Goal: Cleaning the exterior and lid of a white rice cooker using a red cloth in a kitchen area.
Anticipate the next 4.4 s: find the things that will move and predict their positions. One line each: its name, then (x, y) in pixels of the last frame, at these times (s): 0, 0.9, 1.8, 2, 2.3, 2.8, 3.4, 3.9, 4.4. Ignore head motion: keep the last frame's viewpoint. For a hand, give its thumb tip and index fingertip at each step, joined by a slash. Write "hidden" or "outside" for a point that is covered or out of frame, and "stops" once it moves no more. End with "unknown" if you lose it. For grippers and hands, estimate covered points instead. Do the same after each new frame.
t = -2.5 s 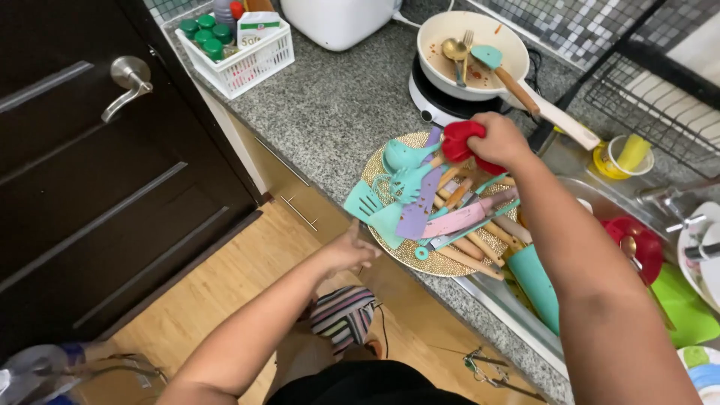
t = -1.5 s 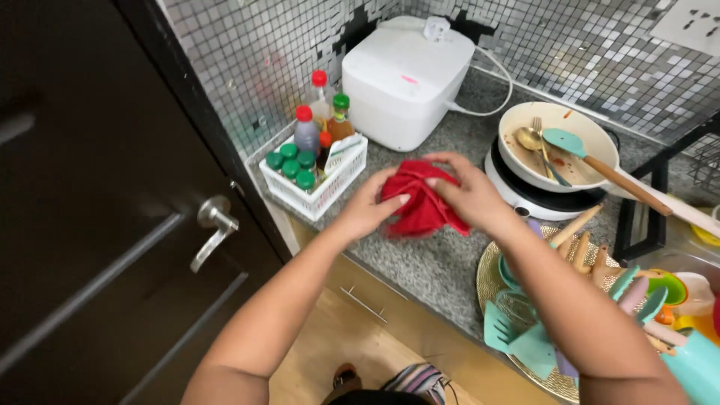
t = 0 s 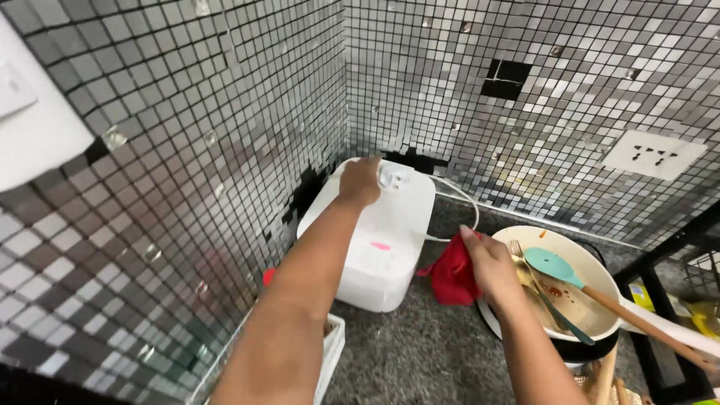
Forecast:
red cloth: (454, 273) (425, 229) (413, 258) (431, 272) (405, 295) (417, 295) (397, 302) (406, 310) (459, 271)
white power plug with cord: (389, 178) (398, 177) (404, 209) (401, 221) (405, 236) (401, 253) (388, 263) (389, 262) (391, 274)
left hand: (370, 183)/(377, 158) (387, 186)/(387, 164) (386, 218)/(381, 198) (384, 229)/(394, 218) (390, 241)/(400, 223) (406, 266)/(400, 228) (390, 260)/(391, 235) (396, 263)/(390, 234) (393, 283)/(385, 244)
right hand: (467, 231)/(462, 251) (424, 223)/(428, 208) (415, 257)/(419, 241) (449, 243)/(456, 232) (422, 253)/(424, 241) (429, 268)/(432, 262) (414, 260)/(412, 249) (413, 254)/(415, 243) (482, 224)/(482, 209)

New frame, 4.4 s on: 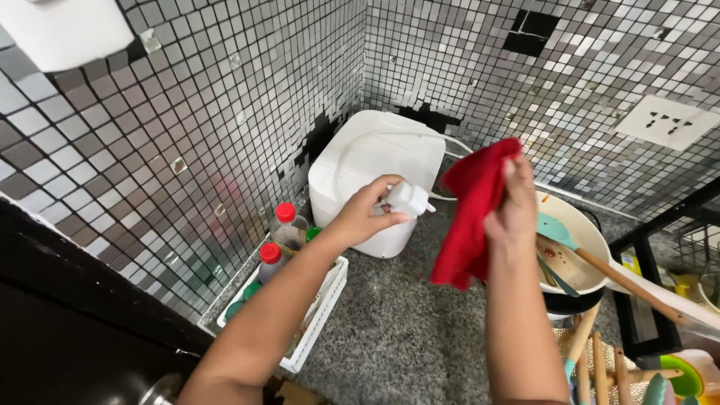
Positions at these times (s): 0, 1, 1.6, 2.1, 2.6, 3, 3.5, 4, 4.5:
red cloth: (470, 211) (408, 243) (409, 252) (420, 237) (398, 258) (398, 258) (434, 234) (418, 248) (410, 249)
white power plug with cord: (408, 199) (395, 214) (405, 222) (398, 202) (404, 228) (401, 229) (404, 196) (405, 217) (405, 210)
left hand: (405, 219)/(400, 182) (401, 227)/(400, 194) (405, 238)/(406, 207) (400, 220)/(387, 191) (404, 240)/(401, 213) (399, 243)/(395, 214) (404, 213)/(388, 178) (400, 233)/(395, 202) (405, 221)/(398, 192)
right hand: (500, 166)/(502, 152) (412, 218)/(413, 207) (421, 218)/(421, 208) (446, 208)/(441, 190) (429, 210)/(423, 207) (430, 207)/(426, 203) (462, 221)/(447, 206) (455, 215)/(455, 200) (433, 214)/(437, 213)

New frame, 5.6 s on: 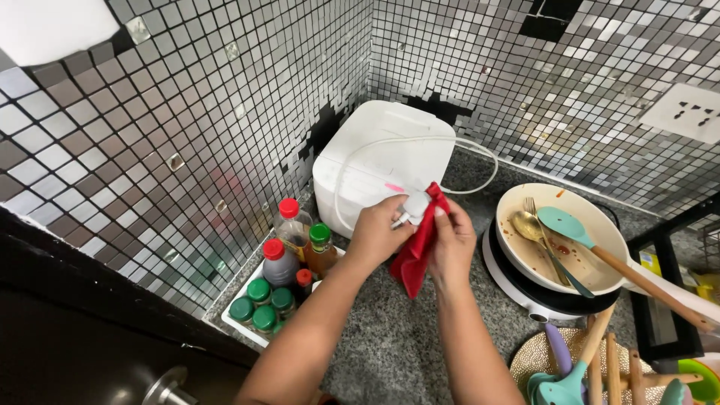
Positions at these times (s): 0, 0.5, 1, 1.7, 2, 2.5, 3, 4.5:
red cloth: (417, 247) (422, 246) (423, 237) (421, 251) (423, 258) (465, 173) (403, 146) (424, 153)
white power plug with cord: (414, 208) (420, 213) (408, 200) (422, 224) (422, 217) (376, 122) (348, 94) (348, 107)
left hand: (413, 227)/(405, 196) (415, 227)/(414, 199) (403, 221)/(394, 190) (419, 241)/(409, 208) (404, 228)/(421, 193) (372, 146)/(370, 110) (345, 110)/(338, 108) (351, 119)/(346, 122)
right hand: (442, 209)/(442, 198) (441, 209)/(445, 205) (448, 220)/(460, 219) (458, 204)/(462, 204) (461, 203)/(463, 200) (509, 139)/(503, 135) (396, 167)/(391, 139) (399, 107)/(393, 97)

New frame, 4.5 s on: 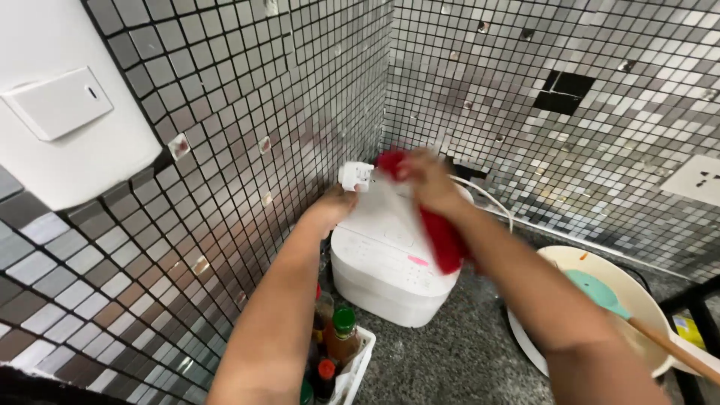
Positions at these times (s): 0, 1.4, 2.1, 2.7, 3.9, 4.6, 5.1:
red cloth: (434, 223) (419, 197) (432, 216) (432, 236) (430, 242) (401, 256) (434, 273)
white power plug with cord: (357, 177) (354, 182) (359, 183) (360, 184) (359, 186) (342, 190) (385, 224)
left hand: (360, 189)/(355, 190) (355, 192)/(353, 194) (360, 198)/(350, 192) (364, 197)/(353, 193) (362, 198)/(350, 195) (341, 203)/(345, 189) (373, 230)/(371, 219)
right hand: (408, 179)/(402, 169) (382, 212)/(376, 194) (410, 191)/(414, 175) (440, 262)/(425, 245) (433, 271)/(422, 248) (359, 281)/(341, 253) (431, 299)/(423, 271)

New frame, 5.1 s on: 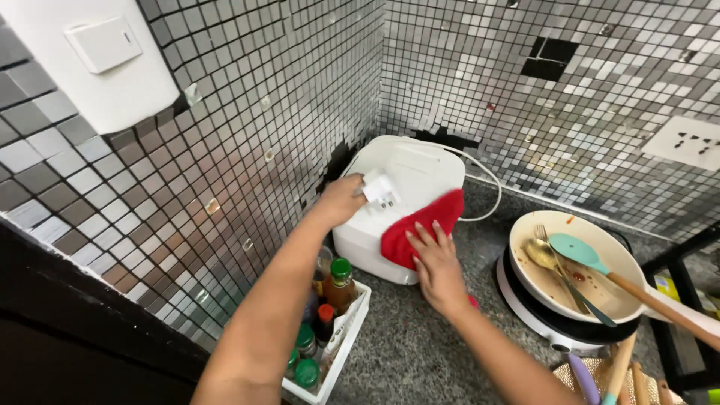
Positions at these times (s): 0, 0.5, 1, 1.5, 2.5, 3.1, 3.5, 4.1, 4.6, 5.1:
red cloth: (422, 227) (480, 213) (441, 217) (445, 236) (421, 283) (454, 317) stops
white power plug with cord: (379, 191) (414, 202) (421, 211) (421, 215) (423, 225) (425, 229) (361, 241) (366, 216) (362, 222) (353, 220)
left hand: (368, 197)/(366, 186) (400, 211)/(394, 199) (405, 217)/(405, 202) (405, 223)/(405, 207) (405, 229)/(407, 212) (401, 236)/(405, 218) (385, 248)/(389, 230) (379, 248)/(381, 238) (376, 241)/(376, 238) (369, 238)/(369, 234)
right hand: (423, 260)/(415, 233) (498, 209)/(489, 196) (457, 176)/(445, 180) (449, 223)/(425, 212) (429, 246)/(413, 240) (472, 220)/(476, 208) (455, 182)/(431, 141) (465, 233)/(464, 227) (410, 219)/(400, 196) (392, 218)/(391, 199)

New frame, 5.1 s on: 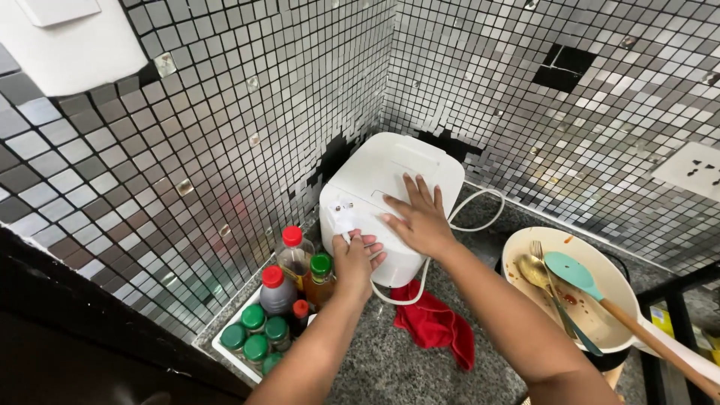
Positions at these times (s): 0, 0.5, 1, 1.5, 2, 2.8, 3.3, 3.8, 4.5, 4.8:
white power plug with cord: (343, 216) (342, 216) (342, 217) (339, 216) (343, 213) (340, 177) (421, 234) (420, 176) (415, 152) (414, 160)
white rice cooker lid: (398, 174) (397, 160) (413, 144) (400, 169) (398, 176) (408, 194) stops
left hand: (358, 236)/(359, 233) (358, 238)/(358, 233) (360, 236)/(360, 233) (359, 235)/(356, 231) (360, 233)/(358, 228) (364, 194)/(369, 195) (409, 256)/(418, 263) (403, 192)/(397, 182) (416, 172)/(413, 157) (417, 175)/(415, 165)
right hand: (383, 219)/(385, 200) (410, 179)/(409, 150) (437, 126)/(427, 136) (405, 191)/(393, 176) (391, 219)/(383, 202) (418, 286)/(414, 264) (459, 214)/(457, 209) (442, 165)/(441, 162) (436, 162)/(434, 130) (439, 166)/(427, 135)

